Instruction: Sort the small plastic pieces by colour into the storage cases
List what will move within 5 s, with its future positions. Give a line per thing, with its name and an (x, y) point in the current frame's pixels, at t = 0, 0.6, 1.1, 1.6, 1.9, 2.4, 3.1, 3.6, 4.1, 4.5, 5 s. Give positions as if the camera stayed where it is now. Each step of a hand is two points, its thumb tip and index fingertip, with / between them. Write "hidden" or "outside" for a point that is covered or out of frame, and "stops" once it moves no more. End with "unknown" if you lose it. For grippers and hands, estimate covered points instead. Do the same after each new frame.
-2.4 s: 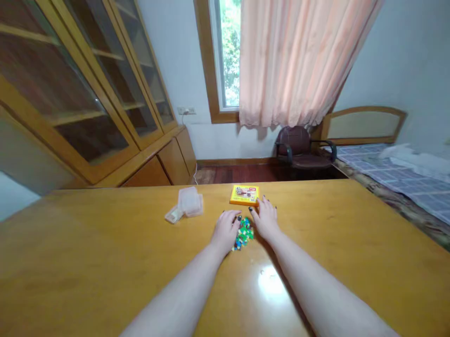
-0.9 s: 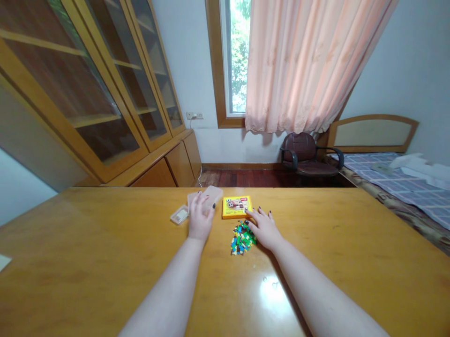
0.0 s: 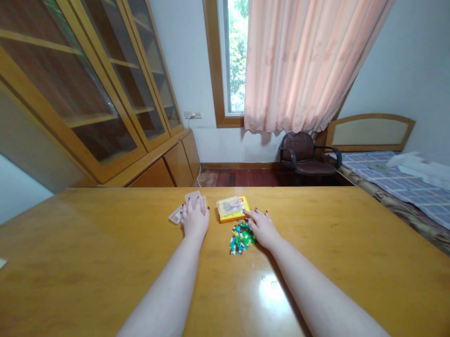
clear plastic storage case: (193, 199) (198, 202) (200, 201) (205, 201) (199, 198) (228, 204) (224, 201) (222, 200) (222, 200) (224, 198) (228, 197)
left hand: (206, 209)/(199, 199) (204, 212)/(199, 201) (203, 211)/(196, 199) (204, 209)/(198, 199) (199, 206)/(193, 197) (219, 214)/(220, 200) (222, 212)/(215, 197) (221, 211)/(214, 198) (222, 211)/(208, 193) (222, 211)/(207, 193) (226, 214)/(220, 199)

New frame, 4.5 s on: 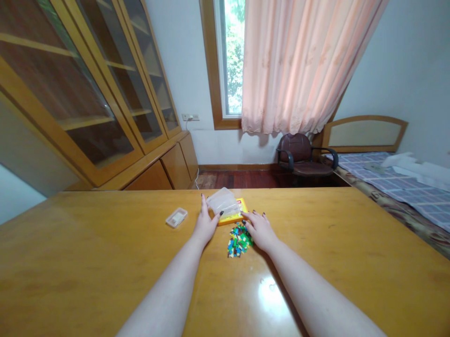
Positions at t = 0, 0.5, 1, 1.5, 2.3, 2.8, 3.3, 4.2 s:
left hand: (219, 213)/(204, 195) (223, 216)/(218, 201) (221, 217)/(221, 203) (223, 217)/(221, 204) (224, 216)/(225, 203) (224, 218)/(218, 197) (224, 217)/(219, 199) (198, 215)/(185, 210)
right hand: (245, 223)/(242, 214) (245, 222)/(245, 211) (241, 227)/(242, 209) (242, 224)/(243, 207) (239, 232)/(236, 210) (239, 231)/(239, 208) (240, 231)/(239, 208) (243, 224)/(242, 206)

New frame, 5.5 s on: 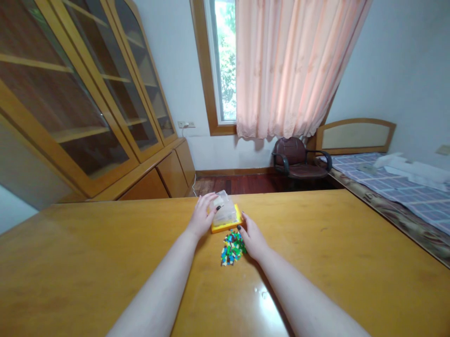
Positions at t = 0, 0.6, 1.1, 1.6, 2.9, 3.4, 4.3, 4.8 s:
left hand: (216, 206)/(218, 196) (215, 217)/(205, 205) (219, 220)/(212, 205) (221, 220)/(217, 207) (215, 218)/(211, 211) (223, 223)/(217, 208) (224, 221)/(216, 202) (222, 221)/(214, 203)

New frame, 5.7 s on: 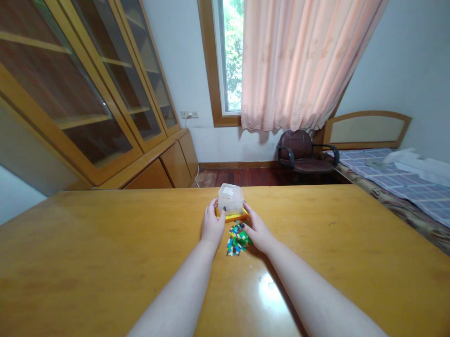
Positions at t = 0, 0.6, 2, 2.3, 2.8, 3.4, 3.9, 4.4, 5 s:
right hand: (241, 224)/(243, 203) (242, 223)/(244, 203) (241, 224)/(244, 204) (242, 224)/(244, 204) (242, 224)/(244, 204) (239, 226)/(243, 204) (240, 226)/(243, 204) (245, 218)/(246, 203) (246, 216)/(248, 203)

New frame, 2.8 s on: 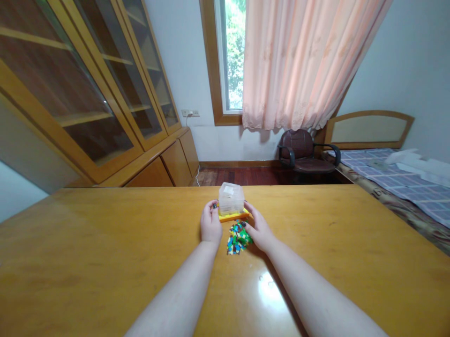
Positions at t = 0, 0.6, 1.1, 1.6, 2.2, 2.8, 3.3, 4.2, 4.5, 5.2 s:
yellow toy brick box: (233, 213) (233, 214) (233, 214) (233, 212) (236, 211) (237, 212) (237, 211) (239, 207) stops
clear plastic storage case: (232, 207) (233, 207) (232, 208) (233, 207) (237, 204) (237, 205) (237, 205) (239, 200) stops
clear plastic storage case: (231, 198) (231, 198) (231, 198) (231, 198) (237, 196) (237, 197) (237, 196) (239, 192) stops
small clear case with white label: (229, 189) (228, 189) (228, 191) (228, 190) (234, 188) (235, 188) (235, 189) (237, 184) stops
left hand: (215, 208)/(216, 202) (219, 209)/(218, 200) (217, 207)/(218, 201) (219, 210)/(213, 203) (222, 208)/(221, 200) (226, 210)/(224, 201) (228, 222)/(224, 204) (228, 220)/(232, 214) (228, 221)/(230, 212) (226, 218)/(223, 209)
right hand: (242, 223)/(245, 203) (240, 224)/(244, 203) (240, 225)/(244, 203) (246, 217)/(247, 202) (246, 215)/(248, 202) (246, 214)/(246, 202) (248, 213)/(248, 205) (251, 215)/(247, 216) (249, 217)/(247, 210) (250, 215)/(249, 212)

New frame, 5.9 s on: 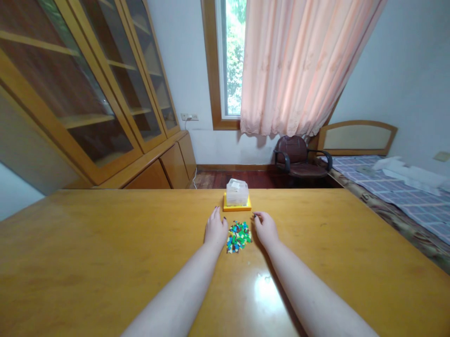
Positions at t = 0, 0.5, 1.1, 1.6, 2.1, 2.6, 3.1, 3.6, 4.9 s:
clear plastic storage case: (237, 200) (237, 200) (237, 200) (237, 200) (237, 200) (237, 200) (246, 203) (243, 204) (241, 205)
clear plastic storage case: (237, 192) (237, 192) (237, 192) (237, 192) (237, 192) (237, 192) (247, 196) (243, 196) (241, 197)
small clear case with white label: (236, 185) (236, 185) (236, 185) (236, 185) (236, 185) (236, 185) (246, 189) (241, 189) (239, 191)
left hand: (222, 219)/(220, 208) (226, 218)/(218, 209) (227, 218)/(218, 209) (226, 217)/(217, 208) (231, 217)/(224, 201) (233, 222)/(229, 206) (237, 221)/(232, 202) (237, 218)/(232, 200) (233, 211)/(230, 199)
right hand: (257, 217)/(252, 214) (250, 219)/(255, 208) (249, 219)/(255, 207) (249, 217)/(255, 208) (253, 209)/(260, 202) (248, 212)/(251, 205) (251, 207)/(259, 197) (248, 208)/(253, 197) (247, 209)/(250, 198)

